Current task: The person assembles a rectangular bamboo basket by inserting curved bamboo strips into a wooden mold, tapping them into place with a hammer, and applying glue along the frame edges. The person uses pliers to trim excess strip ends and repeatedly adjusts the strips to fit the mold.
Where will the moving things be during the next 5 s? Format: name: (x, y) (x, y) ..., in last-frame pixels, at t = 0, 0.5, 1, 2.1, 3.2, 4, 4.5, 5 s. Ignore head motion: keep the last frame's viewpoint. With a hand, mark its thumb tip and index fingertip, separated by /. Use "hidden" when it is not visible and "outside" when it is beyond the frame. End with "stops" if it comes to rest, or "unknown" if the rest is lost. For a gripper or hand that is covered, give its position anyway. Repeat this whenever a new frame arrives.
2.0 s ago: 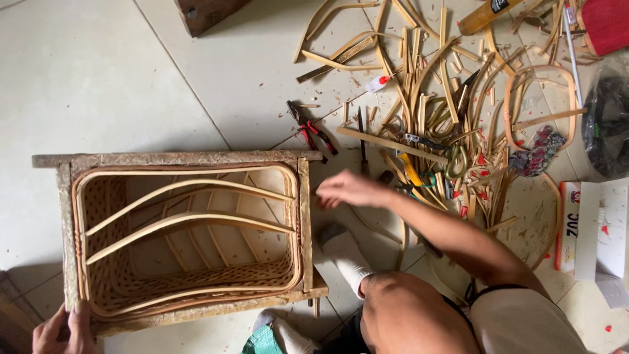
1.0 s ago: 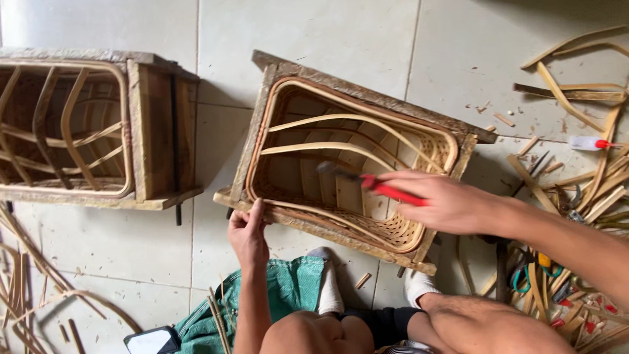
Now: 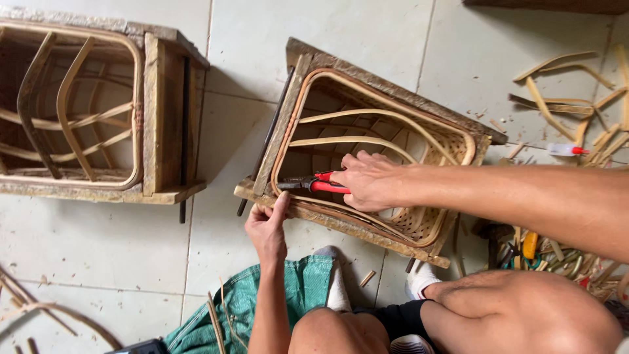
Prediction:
wooden mold with woven basket: (371, 157) (362, 165) (363, 166) (301, 195) (312, 199) (310, 194) (316, 186) (315, 190)
red-handled pliers: (314, 184) (361, 121) (349, 110) (444, 172) (404, 158) (419, 147) (458, 235) (482, 254)
left hand: (281, 197)/(273, 215) (314, 97)/(287, 67) (311, 93)/(295, 80) (238, 195)/(195, 193) (361, 122)/(354, 113) (301, 149)/(278, 120) (375, 228)/(373, 215) (422, 200)/(410, 201)
right hand: (349, 197)/(334, 179) (367, 152)/(354, 146) (352, 132)/(343, 133) (444, 193)/(419, 182) (399, 180)/(390, 182) (415, 180)/(413, 179) (459, 258)/(471, 254) (482, 304)/(458, 280)

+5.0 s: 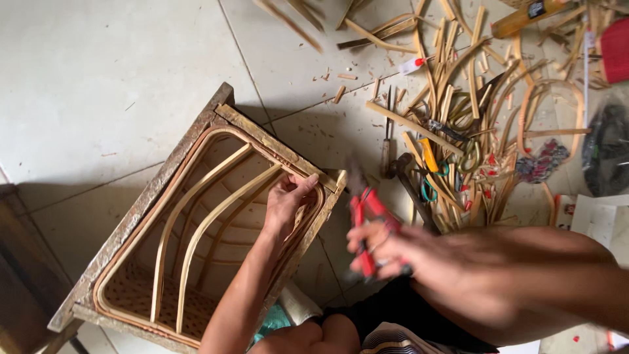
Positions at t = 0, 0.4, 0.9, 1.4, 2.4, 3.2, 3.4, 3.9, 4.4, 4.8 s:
red-handled pliers: (364, 208) (310, 245) (312, 232) (371, 193) (333, 137) (319, 139) stops
long curved bamboo strip: hidden (307, 58) (307, 58) (307, 58) (307, 58) (307, 58) (307, 58) (307, 58) (307, 58) (294, 60)
left hand: (312, 179)/(304, 185) (312, 181)/(306, 185) (316, 177)/(307, 186) (314, 213)/(313, 207) (283, 263)/(265, 237) (164, 192)/(118, 178) (167, 193)/(134, 193) (172, 199)/(140, 198) (156, 205)/(127, 221) (125, 250)/(69, 254)
right hand: (384, 252)/(363, 239) (312, 264)/(297, 240) (319, 251)/(301, 236) (399, 237)/(386, 179) (342, 157)/(342, 144) (171, 163)/(177, 181) (170, 162)/(178, 178) (173, 164)/(187, 180) (163, 163)/(136, 155) (265, 51)/(263, 35)

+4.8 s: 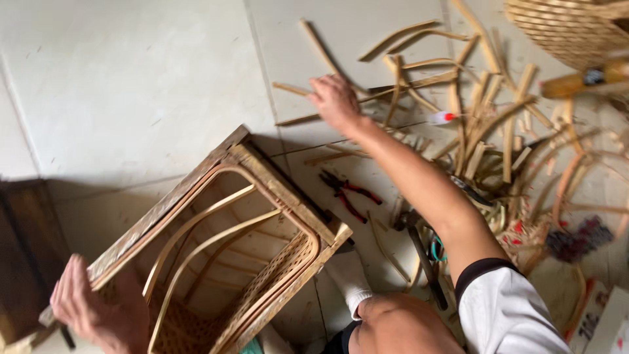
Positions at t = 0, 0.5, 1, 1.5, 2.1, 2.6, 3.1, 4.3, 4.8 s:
wooden mold with woven basket: (211, 258) (212, 244) (218, 237) (218, 228) (218, 228) (202, 245) (190, 258) (197, 251) (218, 258)
long curved bamboo strip: (329, 98) (204, 47) (177, 269) (187, 254) (200, 252) (213, 247) (223, 255) stops
short bent bamboo strip: (344, 154) (344, 154) (344, 154) (344, 154) (344, 154) (344, 154) (344, 154) (341, 149) (297, 198)
slightly curved bamboo strip: (339, 113) (339, 113) (339, 113) (339, 113) (339, 113) (339, 113) (337, 108) (365, 105) (365, 105)
left hand: (131, 268)/(81, 266) (171, 339)/(146, 341) (162, 320)/(134, 326) (161, 320)/(121, 329) (155, 320)/(142, 312) unknown
right hand: (300, 90)/(301, 74) (213, 63)/(200, 64) (147, 314)/(117, 319) (162, 296)/(142, 300) (176, 297)/(163, 302) (188, 292)/(181, 289) (312, 90)/(318, 88) (346, 137)/(337, 132) (280, 168)/(271, 145)

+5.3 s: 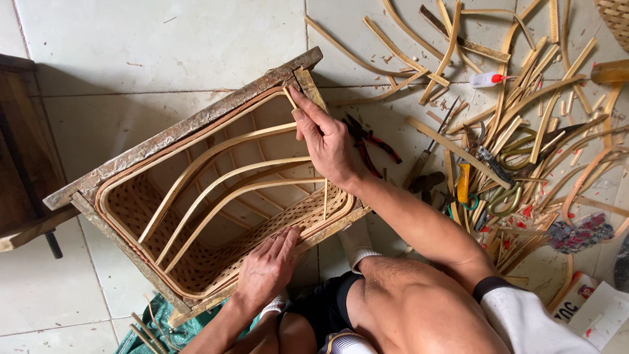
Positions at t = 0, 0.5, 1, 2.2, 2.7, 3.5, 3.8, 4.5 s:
wooden mold with woven basket: (224, 192) (229, 188) (228, 190) (222, 199) (241, 188) (234, 189) (245, 189) (241, 190)
wooden-handled knife: hidden hidden hidden hidden (383, 102) (251, 43) (270, 58) (391, 144)
left hand: (293, 254)/(294, 228) (279, 238)/(282, 220) (235, 123)/(244, 79) (186, 160)/(186, 151) (199, 140)/(198, 142) (197, 148)/(139, 109) (210, 148)/(176, 126) (221, 138)/(183, 119)
right hand: (297, 118)/(293, 90) (278, 129)/(272, 106) (274, 132)/(267, 109) (422, 141)/(439, 144) (374, 113)/(368, 101) (231, 76)/(240, 71) (242, 68)/(249, 65) (358, 109)/(360, 104)

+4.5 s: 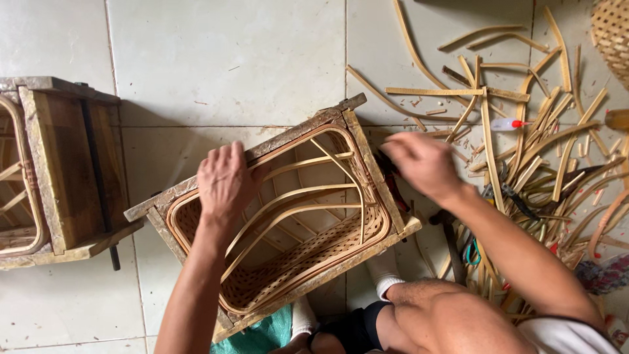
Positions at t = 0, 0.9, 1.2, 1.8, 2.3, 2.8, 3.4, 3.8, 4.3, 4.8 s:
wooden mold with woven basket: (280, 216) (280, 213) (276, 215) (276, 214) (275, 218) (264, 213) (265, 215) (265, 215) (273, 217) (278, 214)
dark hammer: (452, 244) (452, 244) (452, 244) (452, 244) (452, 244) (452, 244) (452, 244) (458, 249) (471, 234) (368, 148)
short bent bamboo strip: (354, 182) (316, 187) (317, 198) (314, 197) (399, 171) (422, 167) (441, 164) stops
left hand: (266, 169)/(236, 152) (251, 171)/(257, 149) (256, 177)/(256, 171) (281, 177)/(247, 137) (282, 163)/(252, 142) (263, 169)/(234, 140) (262, 170)/(237, 138) (258, 170)/(232, 138) (271, 166)/(250, 127) (279, 158)/(256, 125)
right hand: (392, 148)/(393, 143) (285, 141)/(287, 160) (290, 151)/(288, 163) (287, 151)/(302, 161) (391, 116)/(366, 124) (444, 146)/(461, 129) (440, 194)/(442, 192) (435, 251)/(449, 243) (456, 230)/(456, 225) (359, 157)/(353, 130)

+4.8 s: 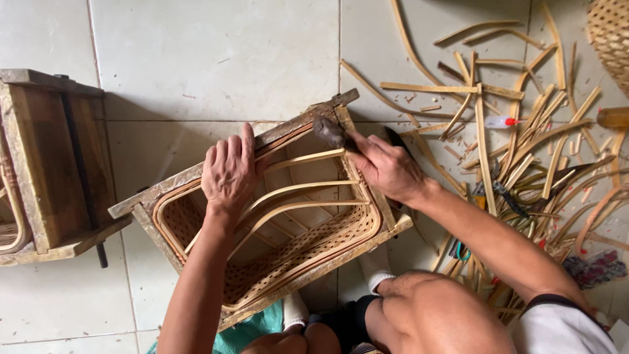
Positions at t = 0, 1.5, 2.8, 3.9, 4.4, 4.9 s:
wooden mold with woven basket: (267, 211) (253, 215) (259, 212) (268, 215) (258, 216) (270, 210)
wooden-handled knife: (396, 141) (396, 141) (396, 141) (396, 141) (414, 166) (393, 136)
dark hammer: (356, 149) (432, 245) stops
short bent bamboo strip: (430, 157) (430, 157) (350, 177) (347, 183) stops
left hand: (269, 154)/(245, 121) (265, 155)/(234, 150) (274, 152)/(242, 143) (252, 172)/(219, 137) (221, 185)/(223, 169) (239, 167)/(223, 163)
right hand: (350, 155)/(343, 127) (446, 216)/(451, 207) (332, 153)/(331, 132) (421, 168)/(426, 149) (416, 162)/(421, 152) (350, 137)/(336, 131)

